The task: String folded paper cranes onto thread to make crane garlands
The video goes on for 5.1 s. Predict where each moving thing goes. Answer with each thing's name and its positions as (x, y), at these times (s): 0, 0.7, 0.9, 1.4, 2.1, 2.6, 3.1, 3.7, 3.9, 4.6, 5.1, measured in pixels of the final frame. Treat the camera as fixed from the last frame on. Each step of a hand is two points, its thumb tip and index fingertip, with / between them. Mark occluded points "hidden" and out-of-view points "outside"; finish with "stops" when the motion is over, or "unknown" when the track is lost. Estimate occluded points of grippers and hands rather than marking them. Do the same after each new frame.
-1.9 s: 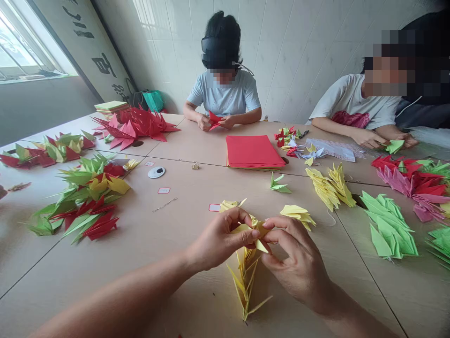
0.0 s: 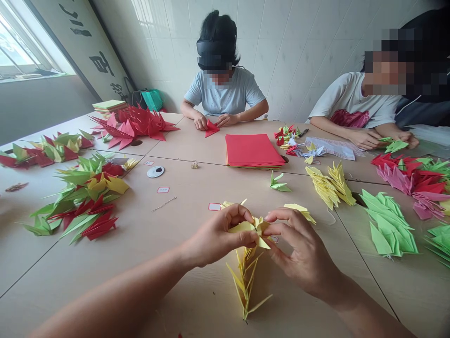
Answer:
left hand: (261, 233)/(253, 226) (266, 243)/(254, 227) (261, 245)/(250, 226) (255, 252)/(255, 231) (259, 241)/(251, 224) (259, 243)/(246, 224) (259, 231)/(251, 228) (263, 239)/(248, 232) (262, 230)/(254, 228) (267, 239)/(251, 234) (260, 229)/(246, 224)
right hand: (267, 235)/(264, 236) (270, 233)/(265, 241) (267, 234)/(264, 242) (270, 232)/(261, 233) (270, 233)/(267, 234) (270, 232)/(267, 241) (266, 234)/(265, 236) (263, 238)/(261, 248) (266, 237)/(264, 240) (265, 234)/(272, 246) (267, 233)/(274, 245)

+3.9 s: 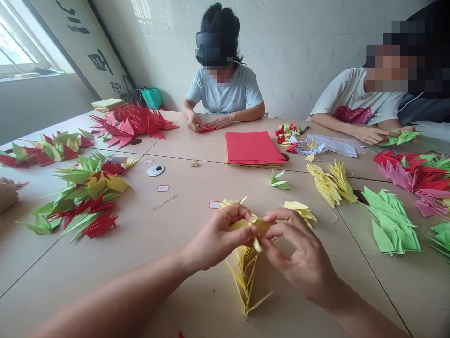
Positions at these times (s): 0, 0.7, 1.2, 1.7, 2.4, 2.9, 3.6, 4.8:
yellow paper crane garland: (248, 256) (251, 256) (252, 255) (256, 247) (261, 243) (258, 238) (253, 238) (250, 236)
left hand: (262, 228)/(254, 226) (268, 237)/(251, 232) (260, 227)/(246, 222) (265, 236)/(254, 217) (265, 245)/(256, 222) (260, 236)/(252, 219) (253, 230)/(252, 213) (258, 229)/(255, 215)
right hand: (266, 235)/(264, 238) (265, 232)/(272, 244) (268, 230)/(274, 243) (279, 212)/(278, 221) (277, 206)/(272, 201) (267, 212)/(264, 194) (268, 205)/(270, 196) (267, 216)/(262, 209)

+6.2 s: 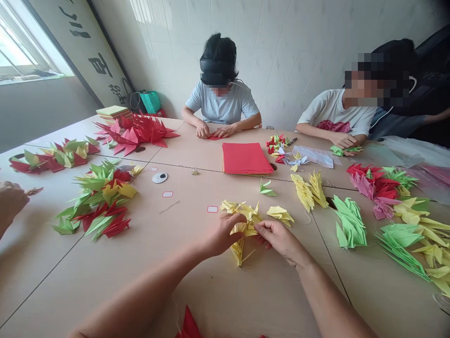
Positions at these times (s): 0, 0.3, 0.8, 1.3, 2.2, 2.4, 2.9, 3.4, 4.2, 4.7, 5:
yellow paper crane garland: (244, 235) (244, 230) (245, 227) (247, 227) (249, 228) (249, 227) (253, 222) (254, 220) (255, 225) (257, 236) (258, 238)
left hand: (242, 234)/(248, 226) (241, 230)/(245, 220) (240, 218)/(240, 220) (243, 220)/(237, 220) (244, 217)/(238, 219) (242, 216)/(237, 218) (248, 221)/(247, 221) (249, 216)/(249, 217) (246, 221)/(249, 223) (264, 232)/(252, 226) (266, 233)/(251, 229)
right hand: (252, 224)/(254, 234) (255, 225)/(256, 234) (258, 219)/(258, 227) (253, 224)/(250, 219) (253, 226)/(255, 230) (259, 221)/(258, 222) (263, 219)/(264, 220) (258, 214)/(259, 222) (258, 221)/(261, 232) (259, 220)/(264, 232) (259, 225)/(266, 233)

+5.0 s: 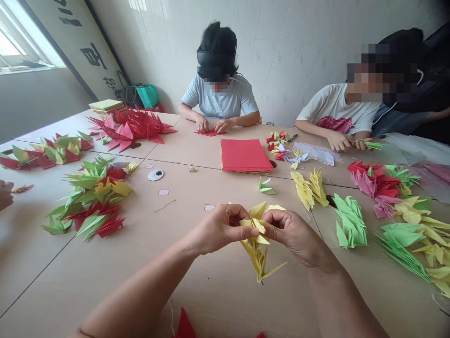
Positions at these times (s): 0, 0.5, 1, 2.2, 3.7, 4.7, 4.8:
yellow paper crane garland: (256, 240) (259, 231) (263, 232) (257, 225) stops
left hand: (264, 237)/(249, 231) (253, 215)/(251, 216) (257, 218)/(254, 217) (253, 210)/(249, 214) (264, 225)/(250, 223) (262, 227)/(249, 232) (261, 228)/(250, 231)
right hand: (257, 227)/(264, 235) (263, 231)/(263, 225) (273, 227)/(264, 225) (273, 221)/(265, 222) (266, 226)/(262, 231) (267, 229)/(264, 239) (267, 229)/(264, 241)

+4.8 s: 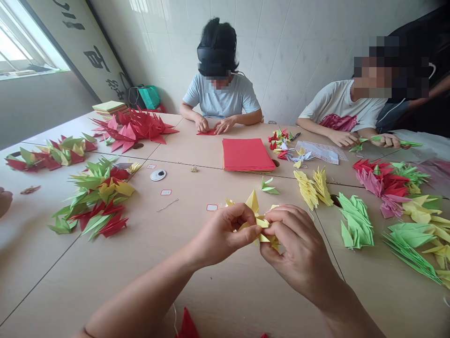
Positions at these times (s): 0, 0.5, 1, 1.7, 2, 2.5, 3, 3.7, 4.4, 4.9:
yellow paper crane garland: (259, 225) (259, 227) (262, 237) (267, 240) (269, 242) (268, 241) (267, 240) (268, 252) (266, 271) (266, 272)
left hand: (264, 228)/(252, 232) (266, 228)/(253, 228) (269, 232)/(255, 231) (269, 239)/(258, 229) (272, 243)/(258, 231) (269, 245)/(260, 231) (269, 238)/(258, 235) (275, 252)/(261, 238) (266, 266)/(259, 252) (277, 269)/(260, 252)
right hand: (270, 230)/(267, 242) (270, 230)/(265, 239) (269, 234)/(265, 237) (271, 236)/(262, 228) (274, 243)/(265, 240) (282, 243)/(274, 246) (283, 244)/(271, 245) (275, 242)/(263, 238) (274, 248)/(269, 261) (275, 248)/(269, 258)

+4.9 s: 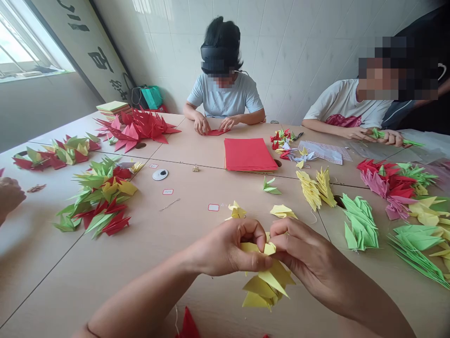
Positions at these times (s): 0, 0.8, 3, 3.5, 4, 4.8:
yellow paper crane garland: (267, 272) (266, 238) (268, 240) (272, 243) (274, 247) (270, 259)
left hand: (279, 270)/(262, 252) (276, 242)/(255, 231) (269, 227)/(258, 233) (270, 231)/(258, 234) (278, 272)/(263, 237) (277, 276)/(267, 246)
right hand: (277, 248)/(271, 259) (280, 241)/(270, 246) unknown

